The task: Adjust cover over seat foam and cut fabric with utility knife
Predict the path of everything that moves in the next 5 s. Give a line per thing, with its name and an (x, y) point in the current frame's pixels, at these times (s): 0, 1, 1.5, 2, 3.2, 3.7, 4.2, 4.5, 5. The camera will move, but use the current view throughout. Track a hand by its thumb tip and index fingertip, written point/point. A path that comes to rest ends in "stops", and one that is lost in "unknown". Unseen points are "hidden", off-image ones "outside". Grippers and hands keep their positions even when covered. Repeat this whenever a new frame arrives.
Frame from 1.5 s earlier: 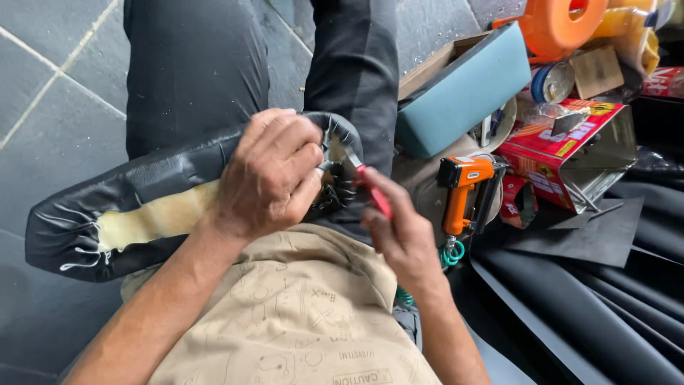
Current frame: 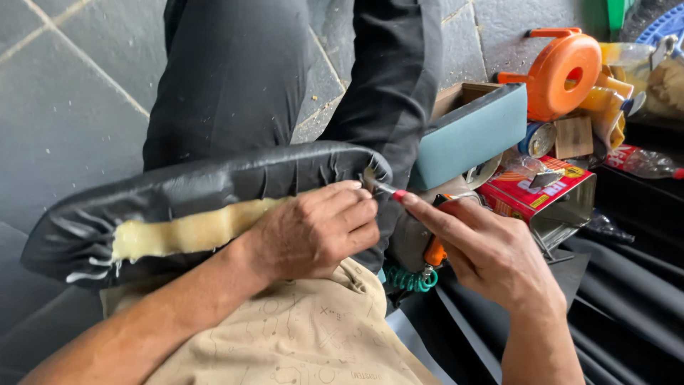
foam seat pad with black vinyl cover: (205, 214) (192, 220) (193, 218) (196, 216) hidden (324, 181) (325, 170) (334, 169) (322, 153)
red utility knife: (404, 198) (398, 189) (400, 187) (403, 196) (520, 238) (399, 149) (388, 162) (420, 178) (438, 164)
left hand: (366, 222)/(366, 231) (340, 229)/(351, 234) (342, 226)/(352, 233) (344, 228)/(346, 237) unknown
right hand: (443, 229)/(405, 195) (444, 211)/(390, 184) (444, 209)/(387, 181) (429, 239)/(394, 190) (472, 252)/(523, 235) (383, 178)/(412, 144) (398, 157)/(392, 170) (422, 176)/(441, 161) (427, 177)/(457, 159)

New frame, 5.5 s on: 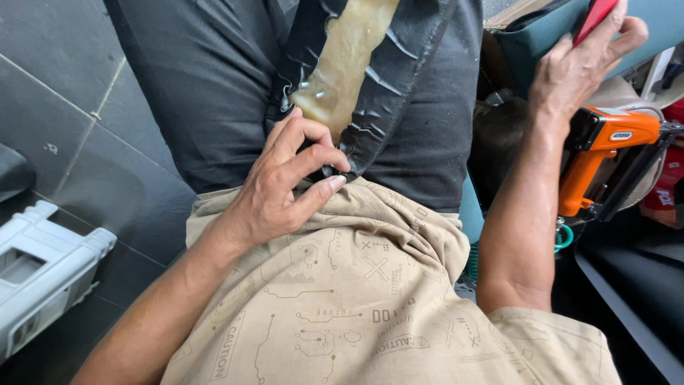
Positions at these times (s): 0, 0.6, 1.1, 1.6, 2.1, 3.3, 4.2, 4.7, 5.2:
foam seat pad with black vinyl cover: (361, 32) (349, 30) (343, 43) (348, 38) (332, 48) (358, 54) (360, 57) (369, 56) (367, 46)
red utility knife: (596, 17) (569, 27) stops
left hand: (342, 179)/(343, 166) (331, 179)/(335, 172) (314, 178)/(331, 167) (312, 173)/(330, 163) (315, 171)/(334, 158) (348, 140)/(363, 123) (370, 142)/(374, 151) (372, 128)/(386, 122) (347, 160)/(389, 98)
right hand: (572, 45)/(620, 2) (364, 155)/(334, 165) (342, 169)/(348, 161) (346, 148)/(349, 154) (422, 147)/(423, 116) (410, 172)/(388, 147) (447, 186)/(491, 146) (433, 175)/(426, 138) (429, 177)/(433, 103)

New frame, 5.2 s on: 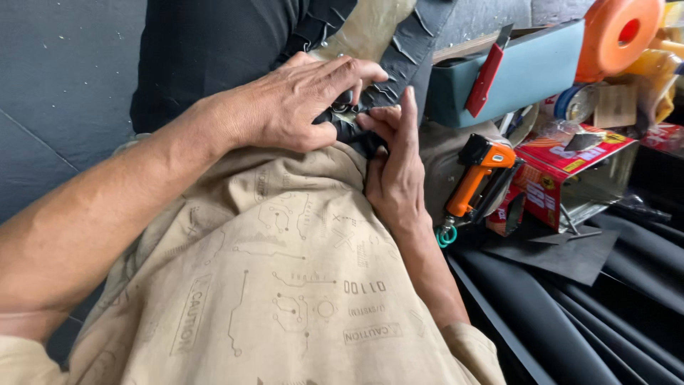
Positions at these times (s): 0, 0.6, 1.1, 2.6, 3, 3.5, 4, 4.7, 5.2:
foam seat pad with black vinyl cover: (374, 24) outside (353, 10) outside outside (382, 5) (385, 9) (348, 31) (359, 48)
red utility knife: (487, 74) (499, 53) (483, 33) (481, 8) (468, 12) (483, 9) outside (517, 83) (499, 2)
left hand: (329, 125)/(383, 75) (395, 107)/(426, 84) (362, 111)/(365, 88) (404, 40)/(397, 23) outside outside outside outside outside
right hand: (391, 157)/(418, 88) (463, 81)/(508, 52) (475, 61)/(485, 38) (479, 27)/(496, 3) (460, 37)/(475, 15) (455, 29)/(483, 7) outside (503, 75)/(550, 61) (462, 25)/outside

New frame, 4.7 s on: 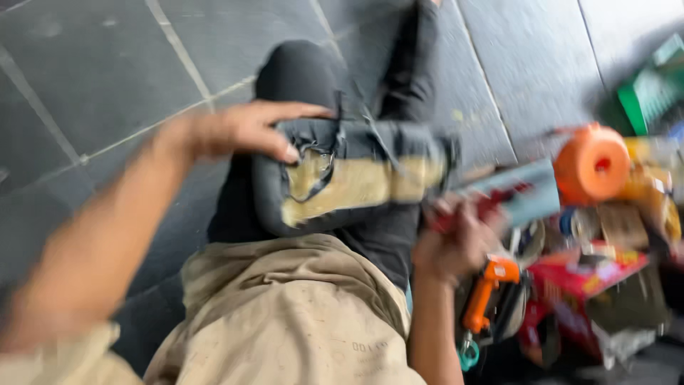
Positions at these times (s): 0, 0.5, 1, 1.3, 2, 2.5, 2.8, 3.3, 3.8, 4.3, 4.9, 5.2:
foam seat pad with black vinyl cover: (353, 176) (363, 184) (311, 195) (312, 199) (322, 203) (320, 209) (325, 210) (335, 188) (346, 164) (343, 171) (344, 160) (340, 194)
red utility knife: (479, 206) (451, 159) (398, 214) (471, 226) (429, 176) (419, 182) (421, 198) (418, 207) (418, 218) (425, 192) (434, 203) (430, 201)
left hand: (300, 159)/(331, 116) (311, 65)/(313, 51) (407, 150)/(397, 133) (370, 137)/(367, 133) (381, 142)/(378, 142) (375, 144)/(379, 144) (375, 145)/(372, 149) (381, 145)/(380, 147) (389, 141)/(393, 151) (393, 143)/(385, 150) (408, 145)/(419, 130) (399, 181)/(407, 178)
right hand: (467, 201)/(499, 192) (428, 171)/(442, 152) (383, 236)/(389, 210) (455, 242)/(462, 226) (430, 191)/(436, 161) (432, 211)/(417, 173) (435, 229)/(422, 189) (424, 240)/(422, 203) (414, 240)/(422, 209) (438, 220)/(429, 184) (440, 226)/(434, 190) (432, 221)/(434, 188)

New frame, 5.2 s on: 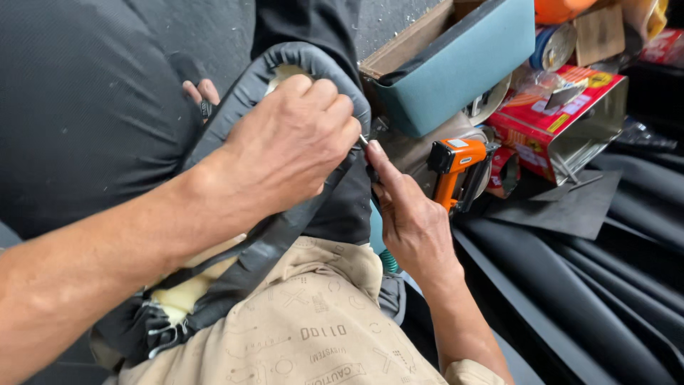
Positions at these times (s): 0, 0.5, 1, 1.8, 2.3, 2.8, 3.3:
foam seat pad with black vinyl cover: (246, 209) (274, 174) (263, 154) (288, 216) (300, 209) (294, 198) hidden
red utility knife: (373, 166) (370, 170) (363, 175) (432, 123) (430, 151) (402, 150) (369, 147)
left hand: (323, 147)/(332, 143) (339, 97)/(328, 104) (308, 56)/(306, 67) (247, 107)/(251, 63) (322, 65)/(368, 69) (320, 41)/(357, 48) unknown
right hand: (382, 190)/(375, 148) (371, 198)/(372, 154) (364, 201)/(370, 159) (429, 135)/(478, 68) (430, 186)/(432, 123) (417, 209)/(404, 132) (365, 189)/(368, 127)

